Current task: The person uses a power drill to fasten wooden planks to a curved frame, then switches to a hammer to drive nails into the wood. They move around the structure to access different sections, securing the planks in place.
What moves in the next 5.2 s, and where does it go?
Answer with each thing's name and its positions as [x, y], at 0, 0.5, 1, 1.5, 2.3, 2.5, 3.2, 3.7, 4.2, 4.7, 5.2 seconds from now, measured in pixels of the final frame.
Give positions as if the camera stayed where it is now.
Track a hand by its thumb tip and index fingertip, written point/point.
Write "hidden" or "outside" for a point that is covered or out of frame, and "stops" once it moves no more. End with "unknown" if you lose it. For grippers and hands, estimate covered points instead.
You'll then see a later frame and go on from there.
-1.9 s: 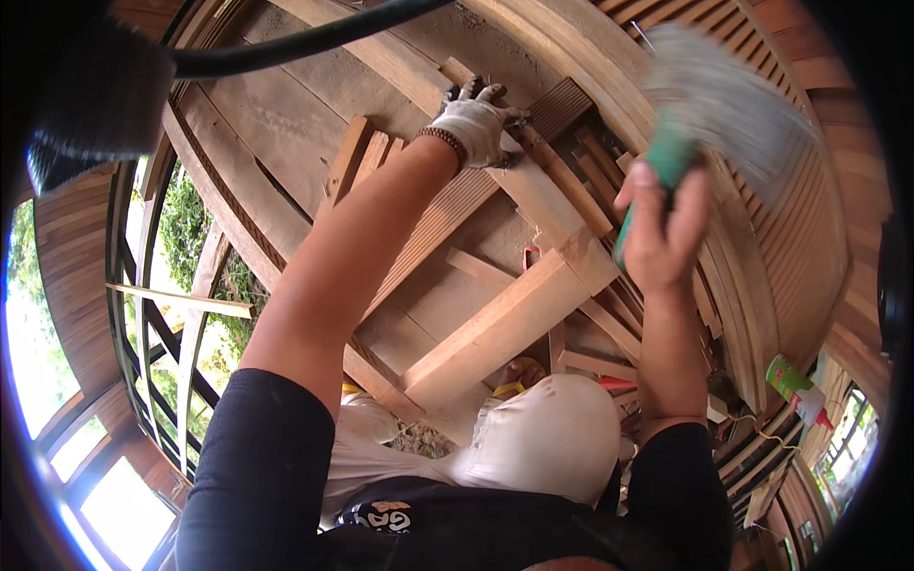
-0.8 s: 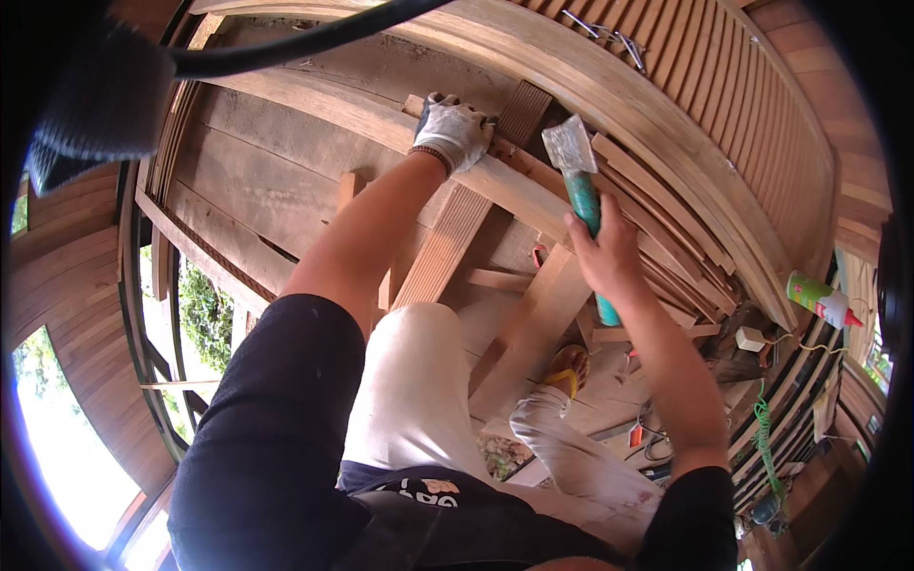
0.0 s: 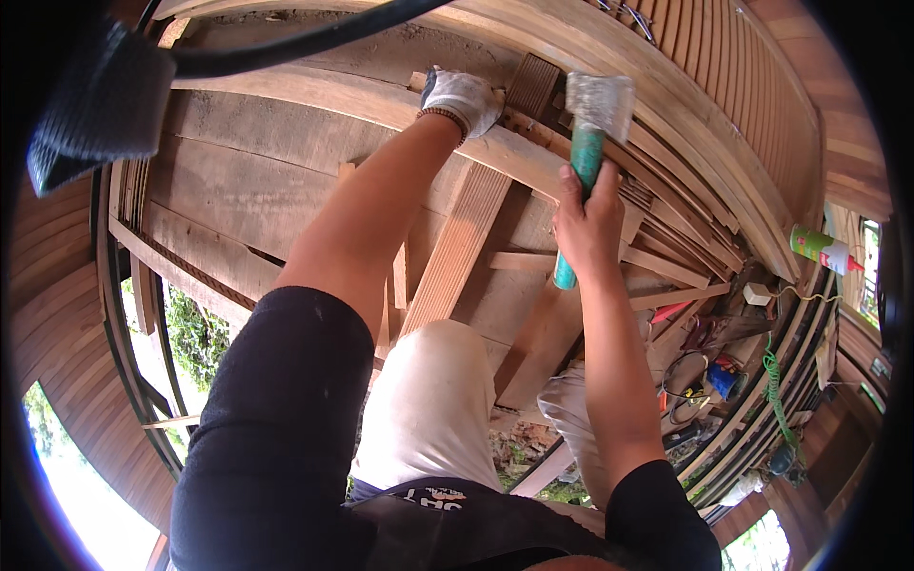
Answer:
hatchet-style hammer with green handle: [587, 157] [765, 169] [560, 165] [550, 172] [762, 135] [578, 154] [701, 81] [680, 108] [584, 134] [623, 163] [624, 182]
left hand: [499, 92]/[475, 98] [492, 107]/[485, 105] [494, 100]/[483, 103] [494, 96]/[487, 92] [494, 98]/[478, 102] [494, 97]/[478, 103] [487, 97]/[466, 108] [485, 104]/[466, 115] [489, 97]/[470, 105] [479, 97]/[473, 97] [609, 13]/[606, 3]
right hand: [560, 173]/[576, 178] [678, 151]/[662, 149] [549, 169]/[571, 178] [545, 153]/[562, 166] [703, 140]/[680, 135] [577, 160]/[605, 154] [681, 115]/[654, 110] [623, 112]/[614, 111] [589, 141]/[618, 142] [618, 178]/[629, 176] [623, 199]/[634, 203]

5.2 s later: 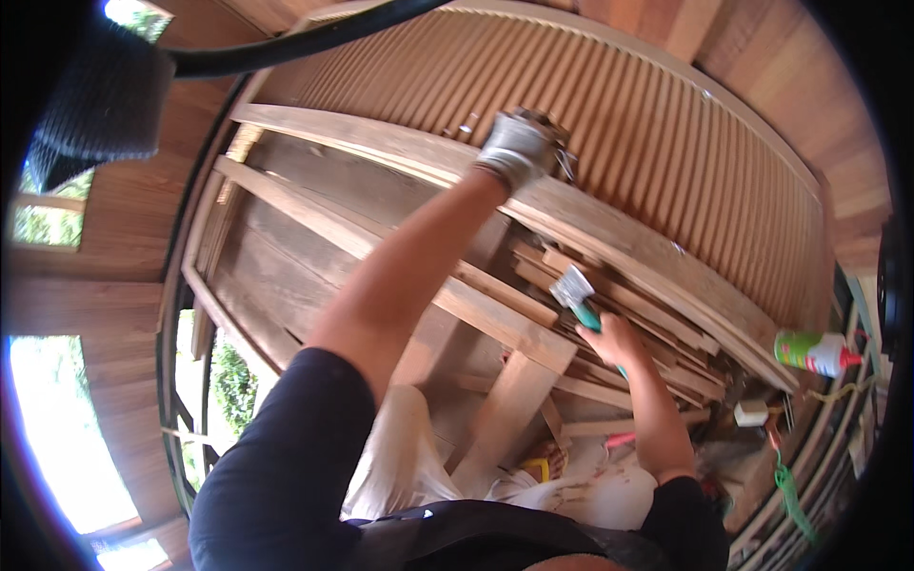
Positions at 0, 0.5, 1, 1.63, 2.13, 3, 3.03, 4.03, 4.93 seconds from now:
hatchet-style hammer with green handle: [586, 314] [582, 310] [590, 311] [597, 314] [597, 316] [501, 266] [506, 261] [529, 259] [503, 268]
left hand: [554, 154]/[554, 142] [568, 148]/[566, 136] [437, 250]/[441, 232] [456, 263]/[458, 253] [460, 273]/[457, 249] [442, 232]/[431, 241] stops
right hand: [579, 331]/[599, 332] [575, 323]/[593, 337] [581, 324]/[602, 329] [587, 327]/[609, 328] [586, 327]/[608, 327] [499, 276]/[517, 270] [501, 272]/[516, 267] [489, 278]/[492, 264] [506, 279]/[534, 269]

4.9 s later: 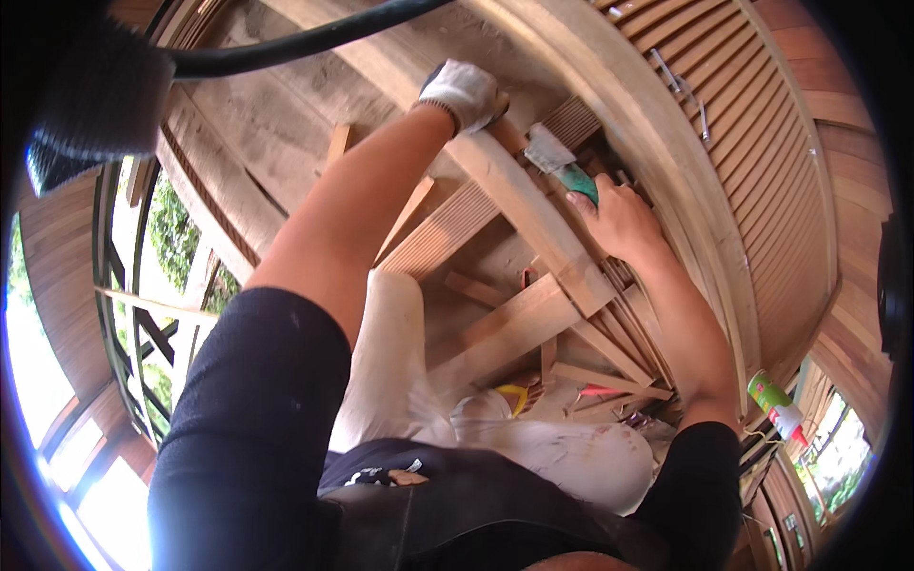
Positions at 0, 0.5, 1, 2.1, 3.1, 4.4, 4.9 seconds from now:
hatchet-style hammer with green handle: [574, 178] [634, 242] [683, 236] stops
left hand: [503, 102]/[477, 103] [494, 91]/[474, 92] [505, 147]/[518, 129] [236, 249]/[239, 254] [272, 267]/[287, 272] [352, 357]/[356, 364] [354, 355]/[352, 358]
right hand: [572, 192]/[603, 195] [620, 255]/[634, 260] [605, 283]/[644, 256] [538, 238]/[576, 165] [536, 231]/[585, 169] [533, 333]/[522, 323] [542, 331]/[535, 316]

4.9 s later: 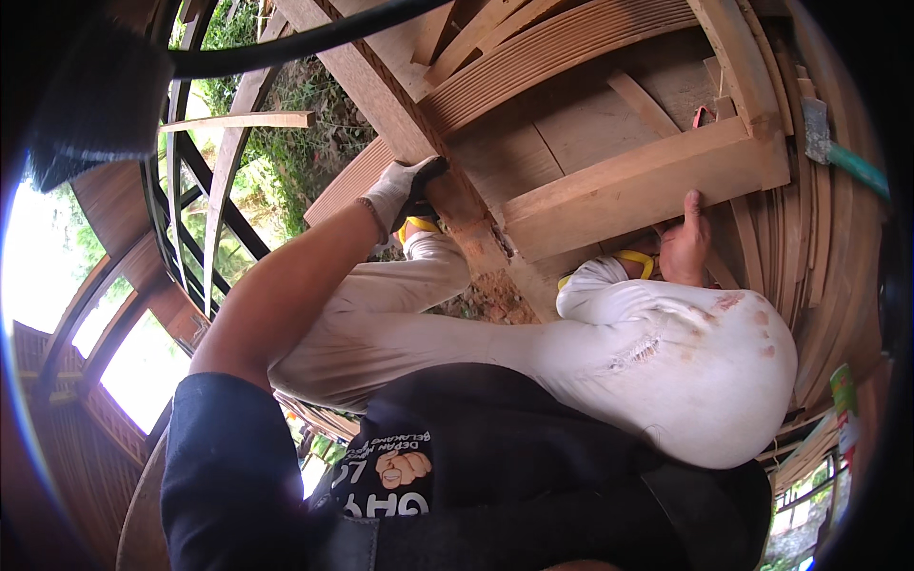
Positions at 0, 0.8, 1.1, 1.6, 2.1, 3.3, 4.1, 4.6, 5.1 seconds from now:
short wooden strip with holes: [471, 36] [471, 36] [471, 36] [471, 36] outside [375, 143] [432, 99] [421, 107] [421, 100]
metal nail: hidden hidden hidden hidden [788, 21] outside outside outside outside
left hand: [446, 156]/[438, 167] [459, 155]/[455, 175] [435, 178]/[426, 192] [313, 22]/[340, 12] outside [345, 148]/[339, 139] [421, 133]/[420, 123] [426, 129]/[419, 132] [427, 122]/[412, 125]
right hand: [696, 192]/[682, 177] [683, 195]/[671, 186] [759, 173]/[758, 186] unknown

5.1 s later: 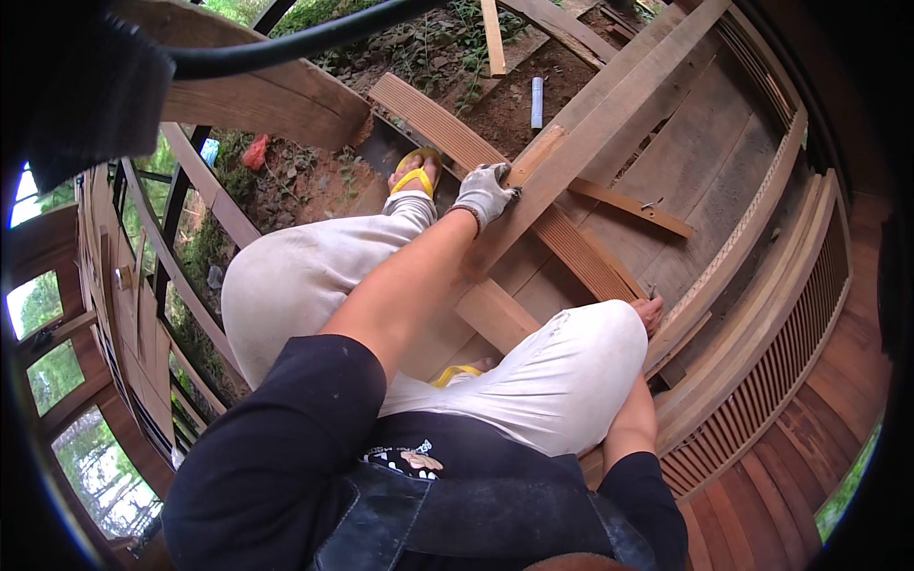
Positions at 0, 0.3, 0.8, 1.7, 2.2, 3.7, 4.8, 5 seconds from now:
short wooden strip with holes: [523, 168] [527, 166] [525, 174] [511, 188] [523, 175] [520, 169] [513, 179] [513, 179]
metal nail: [653, 293] [646, 204] [545, 174] [507, 190] hidden hidden hidden hidden
left hand: [518, 189]/[505, 168] [520, 192]/[511, 171] [503, 200]/[495, 187] [493, 210]/[488, 199] [495, 205]/[492, 194] [505, 201]/[512, 187] [473, 140]/[476, 136] [579, 179]/[585, 161]
right hand: [648, 303]/[655, 297] [651, 217]/[647, 209] [546, 173]/[546, 171] [514, 187]/[516, 187] [503, 202]/[505, 198] [570, 180]/[567, 171] [690, 429]/[694, 432] [687, 424]/[687, 428]

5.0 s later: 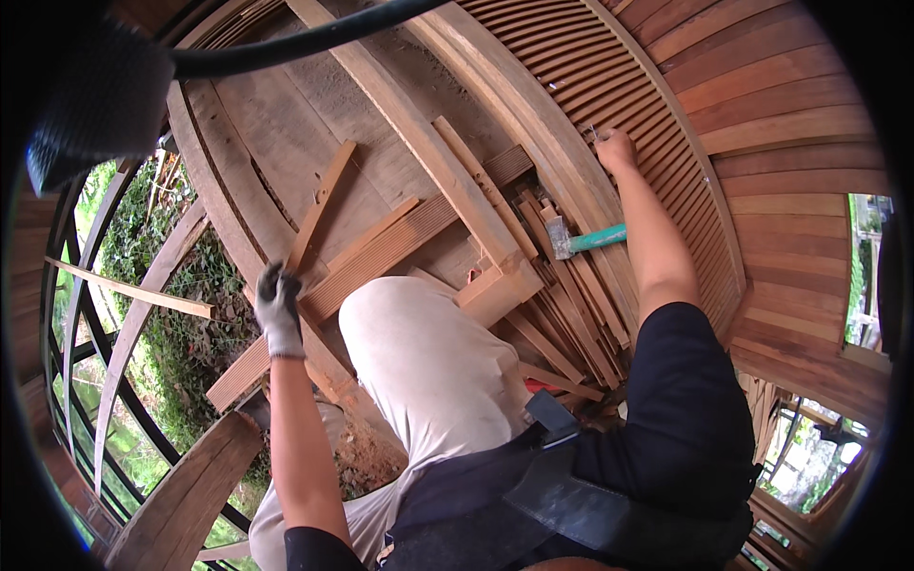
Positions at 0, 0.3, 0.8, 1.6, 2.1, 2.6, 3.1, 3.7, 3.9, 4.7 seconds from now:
hatchet-style hammer with green handle: [586, 241] [586, 241] [586, 241] [586, 241] [596, 236] [507, 201] [239, 311] [249, 314] stops
small bunch of metal nails: [593, 134] [584, 134] [596, 119] [399, 204] [264, 319] [286, 316] [290, 309] [288, 312] [280, 320] [290, 333]
left hand: [282, 273]/[271, 261] [314, 231]/[302, 207] [288, 285]/[285, 270] [375, 205]/[385, 191] [259, 320]/[259, 319] [283, 322]/[283, 318] [288, 314]/[287, 313] [291, 325]/[286, 316] [275, 330]/[271, 325] [291, 335]/[286, 333]
right hand: [592, 139]/[600, 137] [588, 144]/[592, 144] [600, 124]/[600, 125] [413, 214]/[408, 211] [616, 238]/[615, 223] [528, 219]/[536, 209] [272, 305]/[267, 290] [281, 311]/[278, 301] stops

